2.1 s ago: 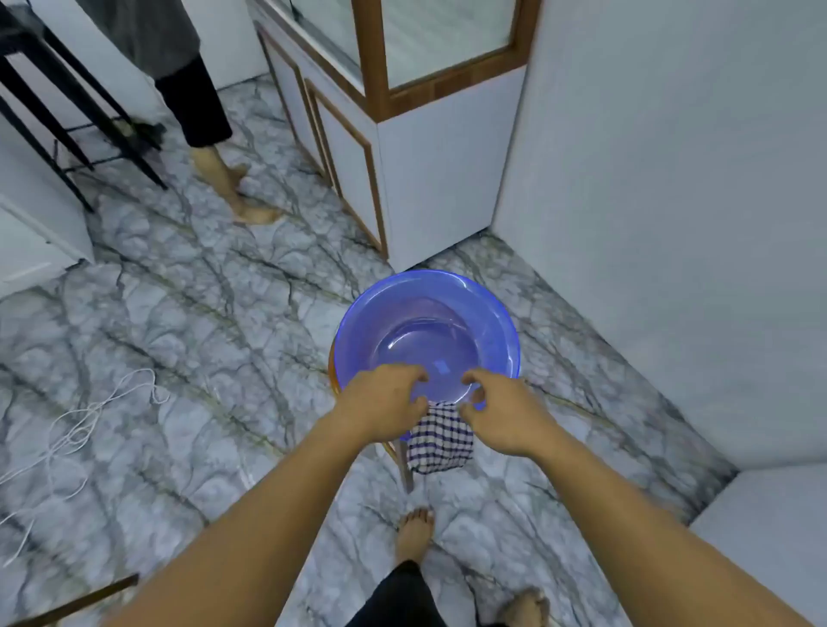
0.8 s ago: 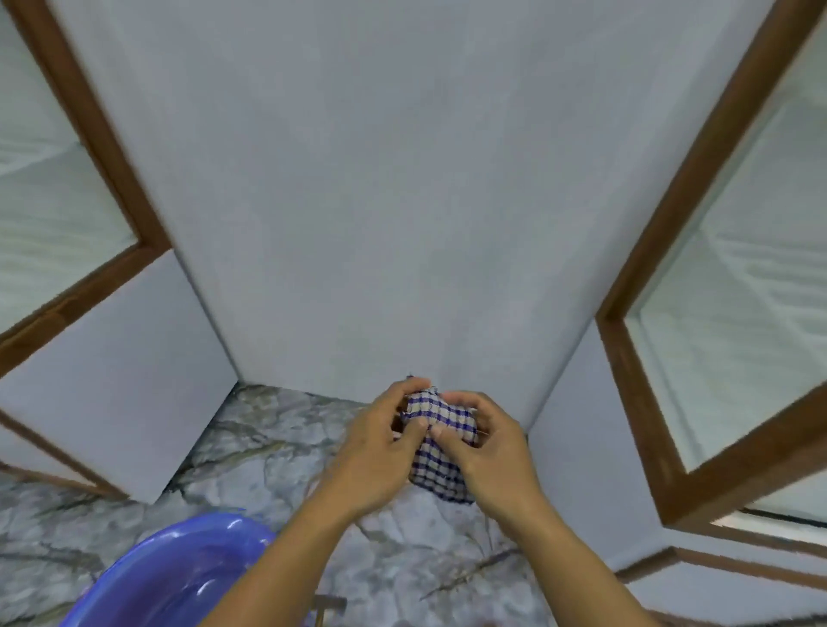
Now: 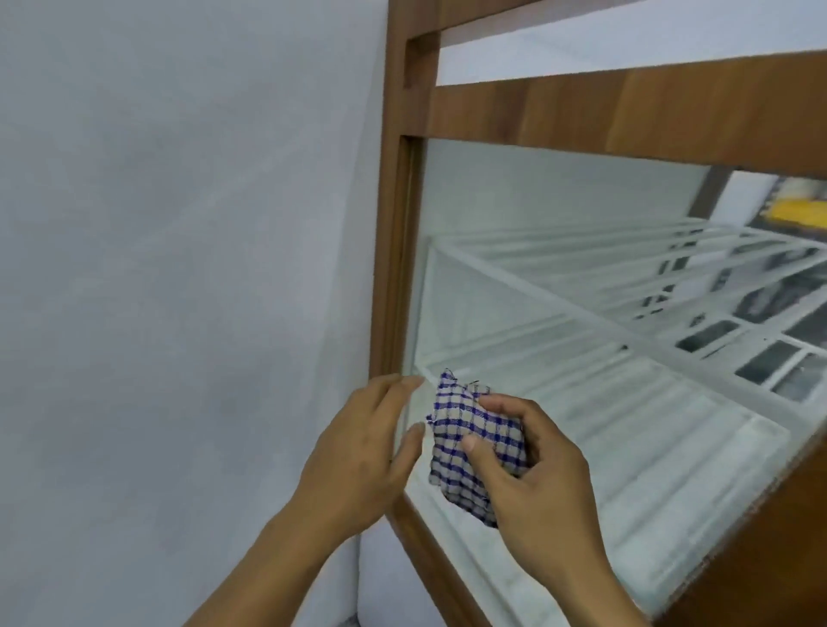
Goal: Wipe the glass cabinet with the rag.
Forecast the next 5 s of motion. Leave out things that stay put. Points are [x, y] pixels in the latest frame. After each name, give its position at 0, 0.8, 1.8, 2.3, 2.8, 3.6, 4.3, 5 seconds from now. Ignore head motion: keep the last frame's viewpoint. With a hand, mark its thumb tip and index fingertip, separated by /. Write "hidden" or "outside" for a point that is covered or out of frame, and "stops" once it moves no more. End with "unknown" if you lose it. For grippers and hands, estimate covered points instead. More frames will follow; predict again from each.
blue and white checkered rag: [470, 446] [608, 296] [693, 274] [669, 321] [647, 316] [437, 205] [615, 331] [527, 284]
left hand: [426, 418]/[423, 370] [482, 280]/[511, 230] [479, 269]/[510, 232] [457, 274]/[475, 232] [415, 253]/[427, 221] [382, 250]/[392, 211] [420, 288]/[433, 244] [392, 280]/[401, 241]
right hand: [470, 438]/[478, 411] [609, 288]/[628, 260] [616, 285]/[675, 229] [605, 325]/[659, 274] [586, 309]/[646, 264] [411, 224]/[423, 189] [566, 342]/[608, 296] [490, 293]/[516, 253]

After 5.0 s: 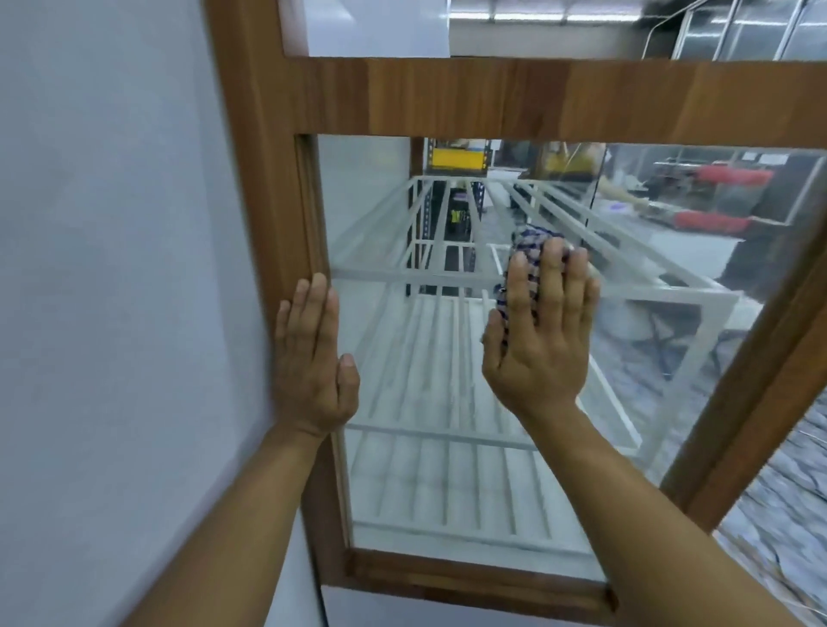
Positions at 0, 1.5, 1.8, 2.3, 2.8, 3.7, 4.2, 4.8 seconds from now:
blue and white checkered rag: [530, 278] [687, 367] [651, 432] [597, 456] [373, 424] [616, 482] [442, 477] [418, 495]
left hand: [340, 341]/[323, 285] [360, 390]/[351, 338] [361, 435]/[352, 388] [348, 465]/[344, 425] [337, 474]/[329, 428] [364, 486]/[366, 444] [347, 519]/[341, 484] [365, 518]/[370, 486]
right hand: [506, 302]/[531, 252] [653, 384]/[695, 345] [624, 447]/[667, 414] [575, 468]/[617, 433] [361, 442]/[369, 407] [596, 494]/[635, 464] [430, 492]/[445, 468] [412, 510]/[416, 489]

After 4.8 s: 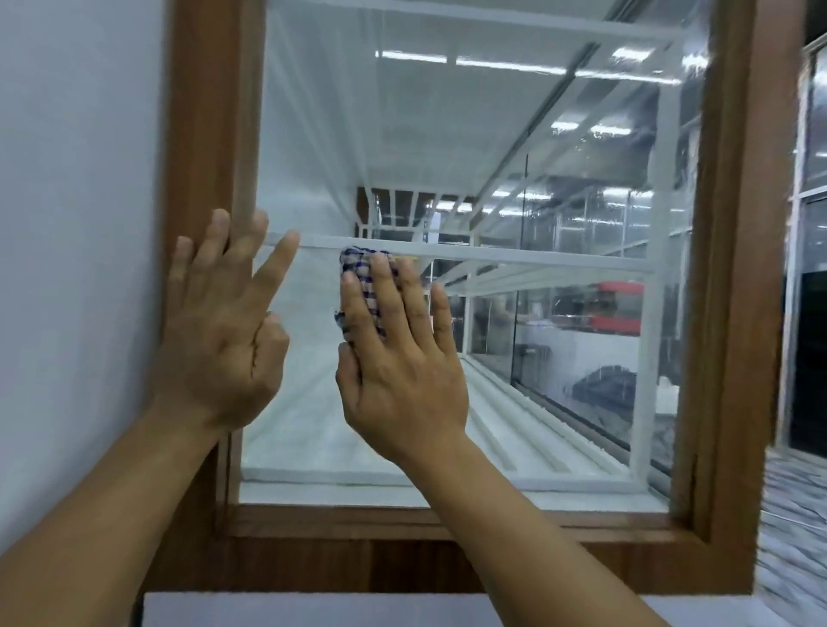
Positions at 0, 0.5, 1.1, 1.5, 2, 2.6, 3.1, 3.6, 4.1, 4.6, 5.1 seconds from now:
blue and white checkered rag: [366, 292] [646, 335] [300, 376] [310, 412] [514, 403] [638, 407] [650, 126] outside outside outside outside
left hand: [272, 313]/[287, 229] [268, 385]/[286, 306] [232, 433]/[223, 348] [253, 435]/[255, 352] [344, 475]/[360, 391] [424, 425]/[425, 350] [456, 188]/[461, 126] outside outside outside outside
right hand: [354, 337]/[362, 272] [619, 362]/[652, 300] [281, 429]/[288, 358] [288, 469]/[293, 395] [496, 446]/[516, 379] [617, 448]/[639, 377] [631, 162]/[656, 99] outside outside outside outside

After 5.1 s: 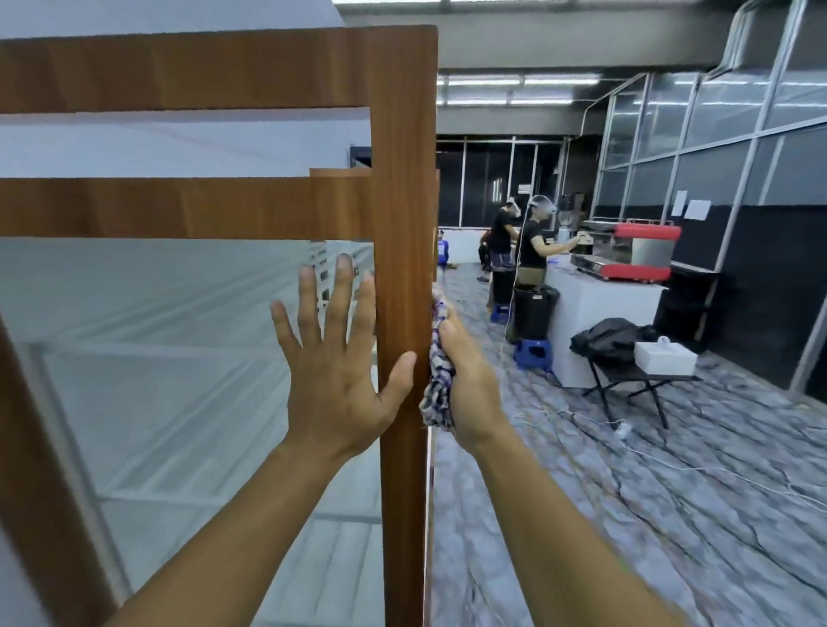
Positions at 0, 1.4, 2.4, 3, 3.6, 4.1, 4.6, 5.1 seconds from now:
blue and white checkered rag: [438, 365] [412, 305] [413, 272] [420, 248] [430, 254] [418, 280] [408, 366] [409, 341]
left hand: [406, 343]/[366, 269] [417, 321]/[418, 240] [457, 312]/[444, 258] [429, 287]/[415, 251] [431, 306]/[413, 277] [432, 377]/[406, 347] [443, 405]/[424, 360] [432, 389]/[416, 348]
right hand: [432, 320]/[423, 297] [420, 320]/[411, 280] [413, 303]/[410, 259] [423, 267]/[418, 240] [428, 261]/[429, 240] [420, 300]/[419, 270] [411, 412]/[421, 356] [408, 365]/[415, 328]

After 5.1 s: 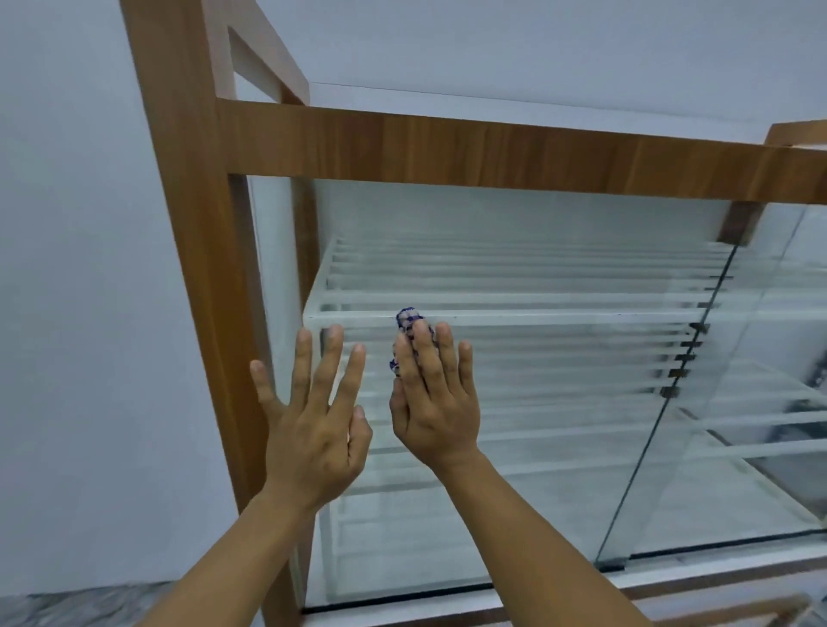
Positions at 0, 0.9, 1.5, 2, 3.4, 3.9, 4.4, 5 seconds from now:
blue and white checkered rag: [410, 341] [691, 364] [566, 405] [362, 416] [641, 453] [533, 492] [364, 504] [386, 536]
left hand: [359, 400]/[353, 335] [441, 411]/[439, 360] [332, 480]/[325, 434] [292, 510]/[280, 452] [463, 506]/[468, 466] [351, 561]/[348, 518] [305, 584]/[295, 543] [347, 580]/[340, 547]
right hand: [402, 371]/[407, 326] [678, 376]/[700, 342] [557, 423]/[576, 381] [352, 436]/[357, 395] [633, 468]/[655, 432] [525, 507]/[542, 475] [355, 522]/[360, 497] [381, 553]/[386, 532]

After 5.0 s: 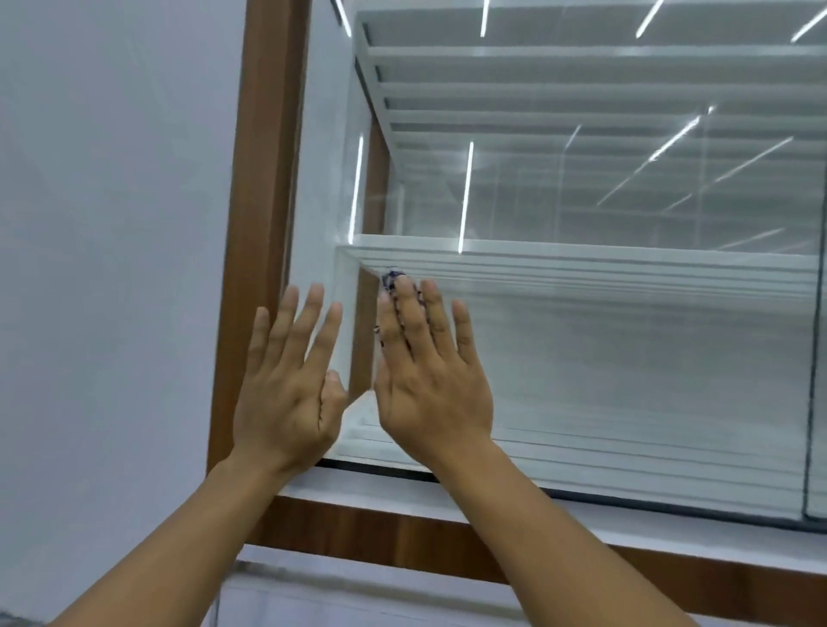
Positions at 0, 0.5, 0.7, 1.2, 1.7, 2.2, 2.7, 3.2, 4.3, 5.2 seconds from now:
blue and white checkered rag: [398, 308] [687, 334] [800, 367] [449, 397] [301, 462] [573, 497] [586, 437] [674, 404] outside outside
left hand: [334, 365]/[332, 296] [477, 398]/[479, 327] [459, 406]/[464, 335] [291, 418]/[291, 346] [271, 419]/[271, 350] [388, 433]/[390, 359] [446, 427]/[450, 354] [476, 421]/[469, 352] [775, 433]/[755, 360] outside
right hand: [390, 351]/[397, 291] [673, 368]/[695, 304] [782, 397]/[816, 334] [470, 438]/[447, 377] [323, 503]/[295, 473] [613, 534]/[559, 496] [592, 484]/[575, 419] [656, 424]/[682, 363] outside outside

